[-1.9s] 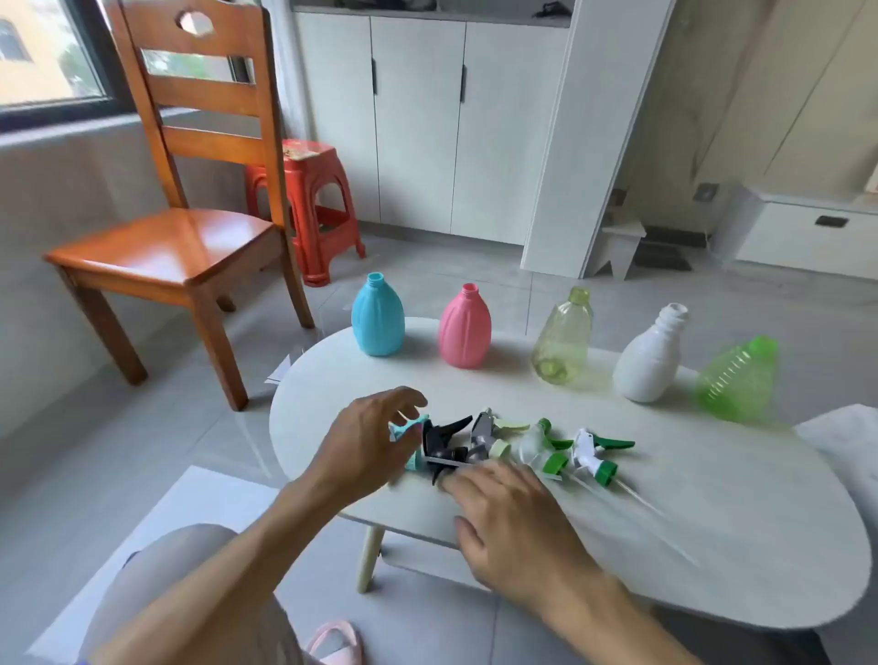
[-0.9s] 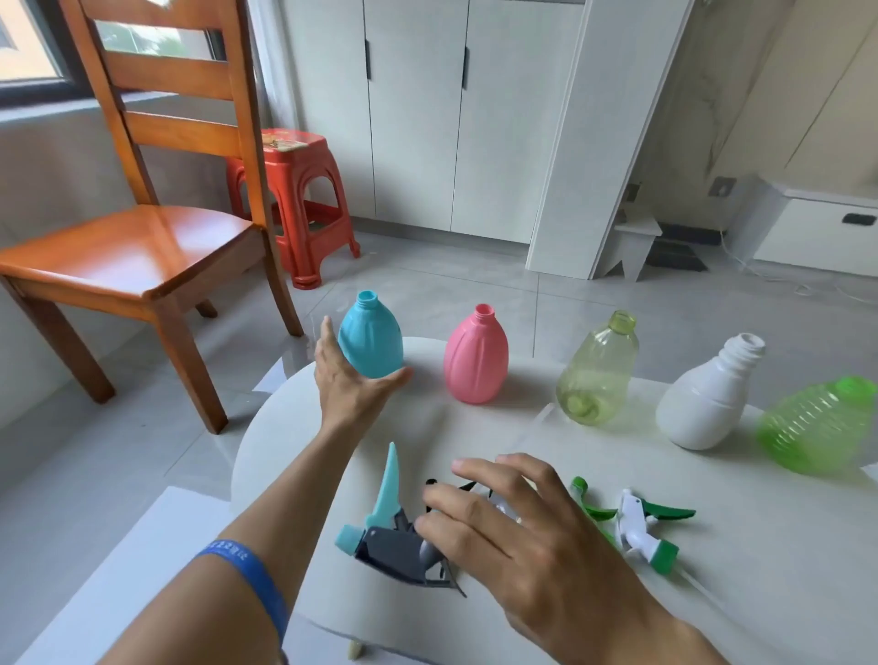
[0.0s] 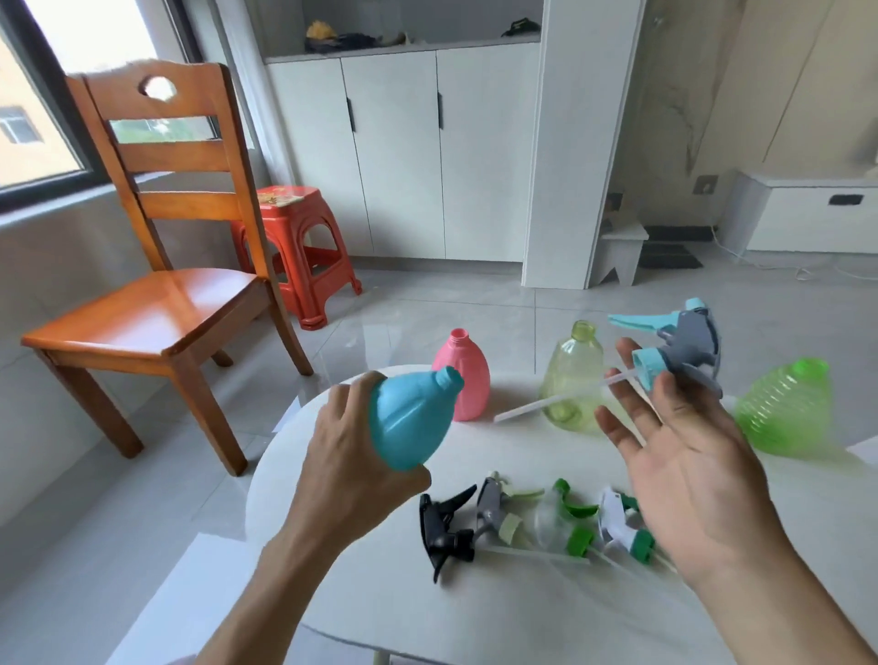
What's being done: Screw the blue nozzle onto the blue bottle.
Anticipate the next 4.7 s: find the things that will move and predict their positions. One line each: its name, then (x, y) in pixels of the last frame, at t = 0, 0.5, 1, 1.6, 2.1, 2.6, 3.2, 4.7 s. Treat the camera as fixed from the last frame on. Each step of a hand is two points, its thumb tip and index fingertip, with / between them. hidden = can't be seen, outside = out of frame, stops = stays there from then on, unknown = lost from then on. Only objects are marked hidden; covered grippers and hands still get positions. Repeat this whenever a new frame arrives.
blue bottle: (412, 417) (482, 441) (512, 462) (524, 459) (542, 469) (543, 479) (539, 480) (547, 501)
blue and grey spray nozzle: (680, 343) (682, 360) (581, 370) (591, 375) (624, 388) (624, 388) (578, 360) (581, 382)
left hand: (425, 481)/(397, 388) (485, 503)/(463, 402) (527, 536)/(509, 428) (546, 533)/(524, 430) (571, 544)/(536, 439) (570, 546)/(548, 437) (568, 546)/(543, 441) (585, 550)/(556, 454)
right hand: (659, 379)/(654, 357) (648, 397)/(640, 362) (572, 413)/(552, 384) (584, 404)/(552, 391) (562, 409)/(553, 406) (575, 414)/(555, 396) (584, 402)/(550, 391) (557, 421)/(543, 416)

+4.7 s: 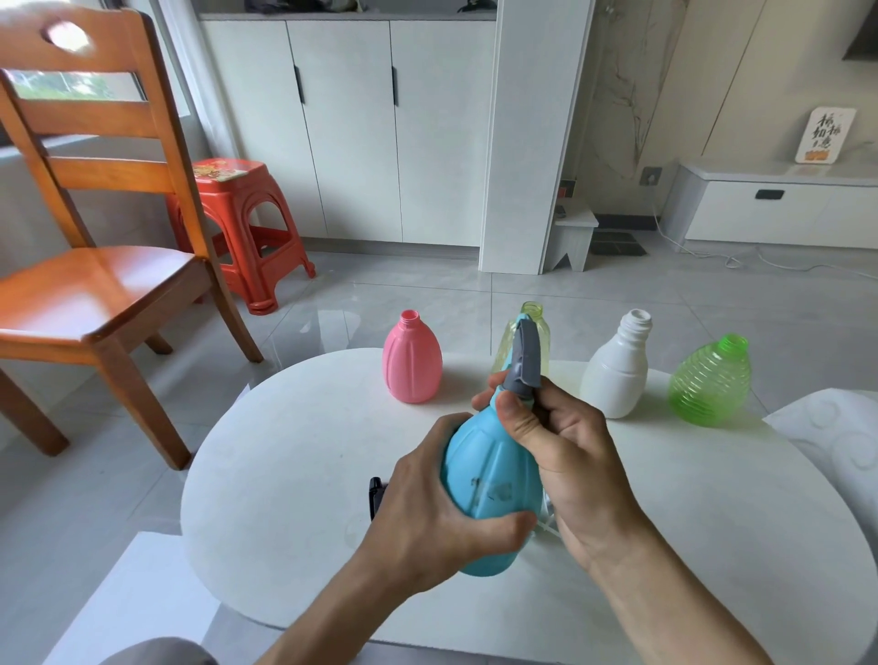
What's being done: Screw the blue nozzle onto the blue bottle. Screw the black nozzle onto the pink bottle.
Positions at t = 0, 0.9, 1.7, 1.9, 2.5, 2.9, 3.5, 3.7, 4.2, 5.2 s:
blue bottle: (490, 477) (323, 345) (329, 357) stops
blue and grey spray nozzle: (523, 359) (325, 265) (319, 286) stops
pink bottle: (412, 359) (412, 359) (412, 359) (412, 359) (415, 356) (418, 361) (438, 416) (461, 415) (464, 451) (477, 455)
black spray nozzle: (377, 498) (377, 498) (377, 498) (377, 498) (573, 325) (630, 304) (597, 316) (542, 328) (505, 336) (544, 355)
left hand: (525, 522)/(499, 431) (348, 363)/(318, 316) (304, 445)/(282, 396) (315, 430)/(305, 396) (444, 368)/(393, 327) (440, 403)/(413, 336) (457, 459)/(431, 374) (482, 458)/(448, 369) (497, 478)/(469, 393) (511, 479)/(499, 384)
right hand: (499, 398)/(486, 394) (451, 455)/(442, 434) (423, 532)/(404, 516) (418, 523)/(393, 503) (559, 365)/(539, 343) (612, 334)/(595, 315) (567, 347)/(561, 326) (521, 364)/(509, 347) (495, 380)/(484, 365) (470, 384)/(477, 377)

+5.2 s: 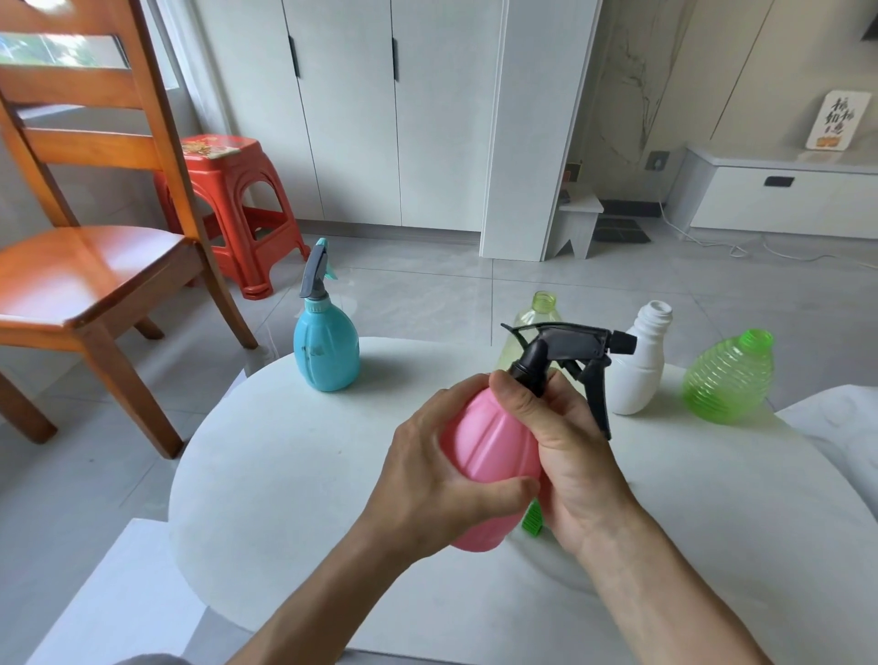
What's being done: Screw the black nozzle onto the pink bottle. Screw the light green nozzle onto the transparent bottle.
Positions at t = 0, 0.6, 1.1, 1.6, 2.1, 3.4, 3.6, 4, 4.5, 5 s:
pink bottle: (491, 462) (477, 455) (484, 462) (501, 433) (489, 477) (439, 366) (439, 350) (435, 350) stops
black spray nozzle: (569, 354) (542, 339) (523, 339) (542, 322) (546, 326) (443, 279) stops
light green and grey spray nozzle: (457, 487) (457, 487) (457, 487) (457, 487) (457, 487) (457, 487) (457, 487) (457, 487) (457, 487) (633, 315)
left hand: (529, 489)/(517, 384) (517, 482)/(503, 376) (524, 490)/(512, 374) (556, 503)/(499, 388) (494, 524)/(516, 425) (471, 390)/(422, 324) (459, 371)/(425, 314) (438, 400)/(405, 341) (401, 464)/(394, 421) (441, 417)/(448, 386)
right hand: (487, 385)/(491, 374) (514, 371)/(485, 357) (514, 374)/(484, 365) (533, 371)/(515, 360) (552, 367)/(505, 352) (505, 435)/(503, 399) (504, 459)/(496, 420) (521, 455)/(513, 422) (455, 507)/(453, 474) (605, 348)/(604, 327)

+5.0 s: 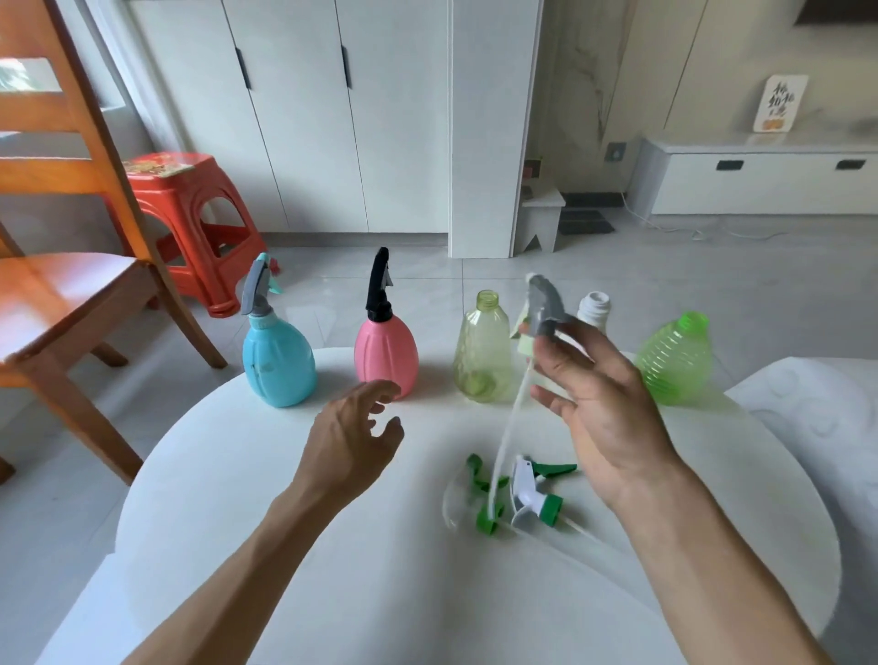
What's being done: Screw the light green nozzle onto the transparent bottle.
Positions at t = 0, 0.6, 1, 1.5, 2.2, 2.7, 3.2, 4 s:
transparent yellowish bottle: (484, 350) (489, 343) (430, 382) (390, 424) (427, 417) (418, 421) (420, 421) (426, 425)
light green and grey spray nozzle: (539, 310) (690, 277) (711, 277) (645, 292) (493, 335) (475, 344) (480, 346) (484, 357)
left hand: (393, 422)/(398, 391) (520, 350)/(478, 316) (456, 419)/(429, 354) (407, 461)/(384, 388) (441, 460)/(420, 384) (434, 462)/(412, 376) (441, 459)/(408, 346) (450, 458)/(404, 346)
right hand: (529, 343)/(532, 322) (667, 300)/(681, 270) (683, 293)/(697, 277) (625, 314)/(637, 296) (485, 384)/(486, 337) (468, 396)/(470, 338) (474, 401)/(468, 346) (445, 394)/(459, 389)

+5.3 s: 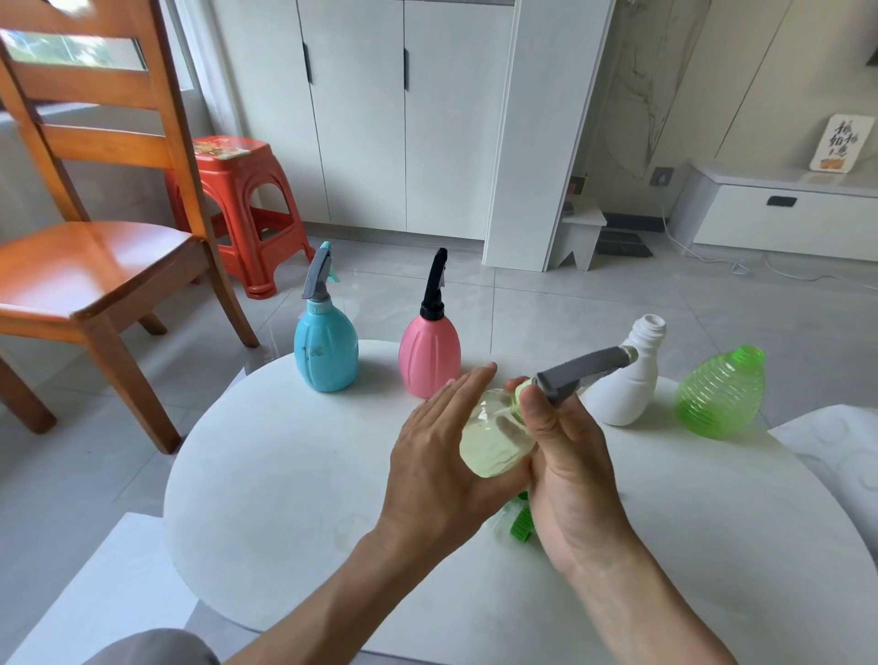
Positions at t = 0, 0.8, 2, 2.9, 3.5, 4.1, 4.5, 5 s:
transparent yellowish bottle: (492, 435) (481, 426) (497, 464) (472, 439) (483, 442) (487, 445) (489, 443) (490, 451)
light green and grey spray nozzle: (573, 376) (554, 362) (538, 333) (554, 378) (545, 368) (538, 348) (545, 348) (566, 363)
left hand: (527, 458)/(489, 367) (531, 450)/(482, 355) (529, 480)/(527, 382) (491, 468)/(479, 361) (508, 477)/(489, 384) (539, 462)/(508, 377) (526, 465)/(507, 376) (538, 465)/(520, 391)
right hand: (519, 393)/(508, 391) (505, 394)/(492, 369) (543, 360)/(514, 359) (534, 433)/(546, 414) (524, 411)/(526, 407) (507, 371)/(498, 360) (511, 386)/(502, 370) (495, 385)/(500, 369)

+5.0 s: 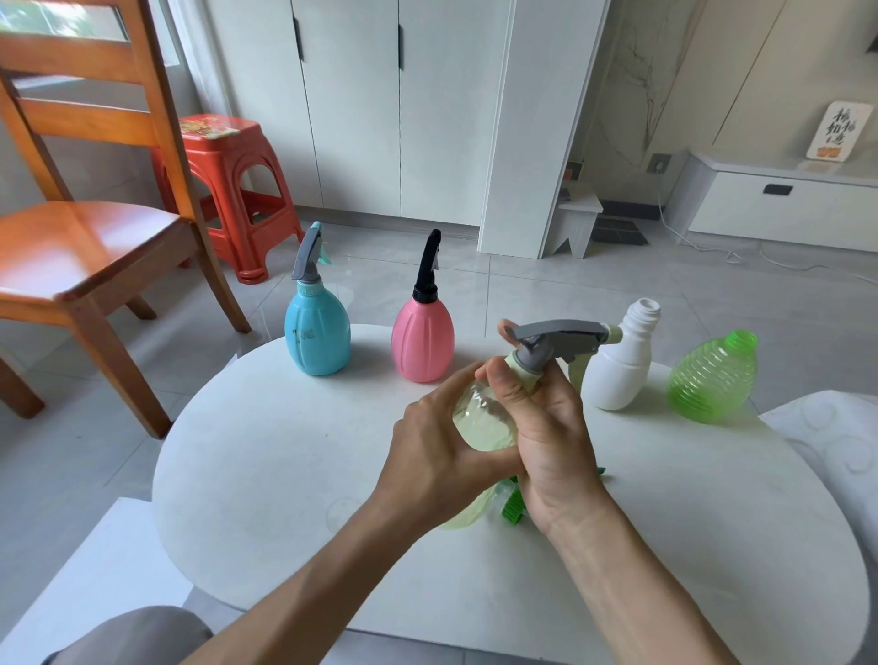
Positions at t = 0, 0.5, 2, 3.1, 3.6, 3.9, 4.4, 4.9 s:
transparent yellowish bottle: (481, 433) (481, 431) (484, 454) (465, 498) (457, 514) (481, 496) (458, 517) (462, 502)
light green and grey spray nozzle: (560, 344) (557, 351) (551, 333) (564, 369) (550, 367) (535, 349) (526, 347) (522, 347)
left hand: (530, 447)/(513, 373) (526, 453)/(505, 359) (522, 454)/(527, 387) (502, 499)/(515, 450) (490, 505)/(519, 461) (534, 502)/(527, 438) (491, 519)/(526, 471) (498, 504)/(509, 462)
right hand: (488, 366)/(493, 350) (495, 378)/(497, 356) (533, 360)/(503, 345) (516, 393)/(498, 384) (531, 398)/(484, 386) (521, 388)/(500, 383) (522, 397)/(489, 397) (517, 396)/(494, 394)

